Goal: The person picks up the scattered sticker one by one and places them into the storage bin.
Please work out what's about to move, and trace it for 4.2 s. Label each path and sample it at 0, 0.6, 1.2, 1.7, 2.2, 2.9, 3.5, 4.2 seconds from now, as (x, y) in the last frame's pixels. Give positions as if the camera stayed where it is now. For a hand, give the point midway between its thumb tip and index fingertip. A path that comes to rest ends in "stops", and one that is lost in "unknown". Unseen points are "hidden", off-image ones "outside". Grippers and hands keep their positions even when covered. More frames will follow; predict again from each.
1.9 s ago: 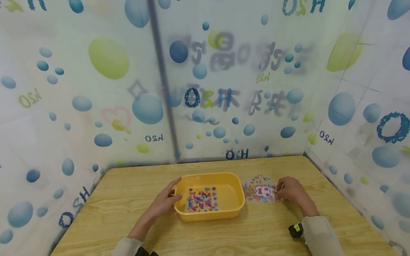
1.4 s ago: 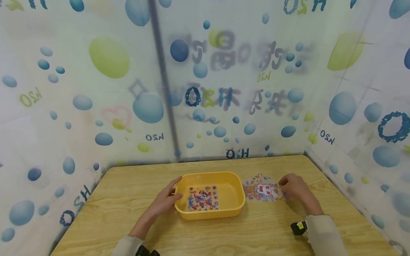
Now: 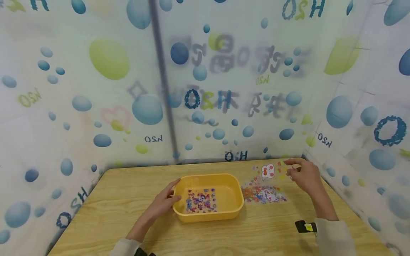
clear sticker sheet with white cat and red bow: (268, 171) (265, 166) (258, 166) (248, 167) (227, 176) (206, 191) (206, 196) (205, 198)
right hand: (283, 166) (282, 161) (275, 161) (265, 163) (239, 169) (213, 179) (218, 188) (217, 192)

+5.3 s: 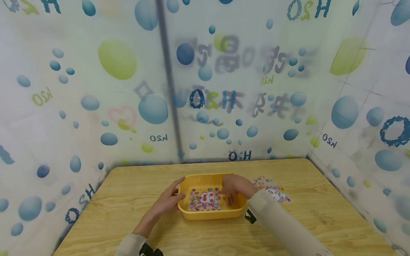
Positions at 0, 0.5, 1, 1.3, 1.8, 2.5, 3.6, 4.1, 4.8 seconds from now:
right hand: (221, 194) (220, 182) (245, 176) (259, 178) (274, 183) (277, 190) (274, 194) stops

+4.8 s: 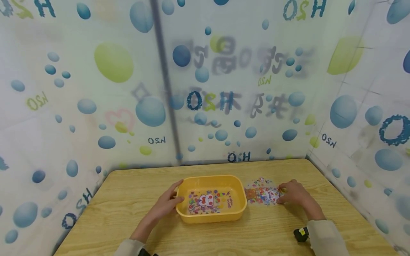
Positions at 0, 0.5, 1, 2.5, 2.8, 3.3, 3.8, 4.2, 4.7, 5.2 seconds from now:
clear sticker sheet with brown bear and white cat: (264, 194) (264, 194) (265, 193) (266, 190) (267, 186) (268, 175) (265, 169) (260, 168) (248, 171) (226, 181)
right hand: (275, 195) (275, 194) (276, 195) (278, 184) (280, 181) (280, 173) (278, 167) (275, 165) (261, 168) (235, 177)

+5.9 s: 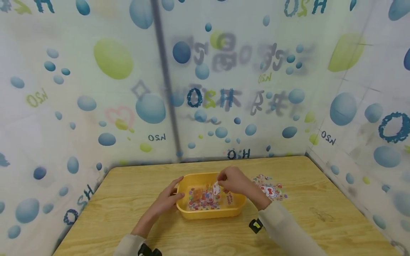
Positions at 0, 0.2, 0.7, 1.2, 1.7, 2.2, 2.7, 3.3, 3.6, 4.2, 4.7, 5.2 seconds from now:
right hand: (214, 183) (218, 185) (220, 189) (224, 192) (222, 193) (222, 197) (223, 183) (254, 179) (262, 180) (275, 186) (274, 188) (273, 190)

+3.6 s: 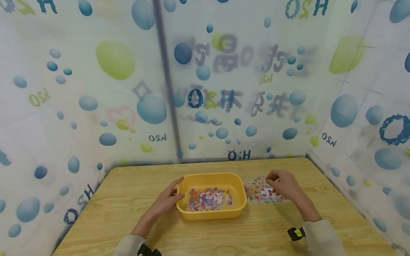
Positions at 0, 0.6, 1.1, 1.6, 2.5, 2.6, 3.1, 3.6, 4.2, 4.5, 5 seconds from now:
clear sticker sheet with white cat and pink figures: (265, 193) (265, 193) (265, 193) (265, 192) (265, 192) (265, 192) (265, 192) (265, 193) (266, 191) (266, 188) (270, 179)
right hand: (262, 181) (276, 187) (275, 189) (274, 191) (273, 194) (273, 194) (275, 194) (275, 196) (277, 189) (278, 184) (283, 176)

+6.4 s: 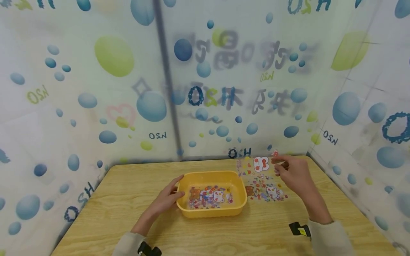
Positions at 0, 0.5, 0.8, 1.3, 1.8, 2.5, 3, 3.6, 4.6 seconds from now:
clear sticker sheet with white cat and pink figures: (257, 165) (238, 171) (226, 175) (211, 185) (210, 191) (212, 194) stops
right hand: (270, 163) (250, 167) (236, 170) (217, 177) (215, 181) (221, 183) (222, 187) (223, 193) (238, 174)

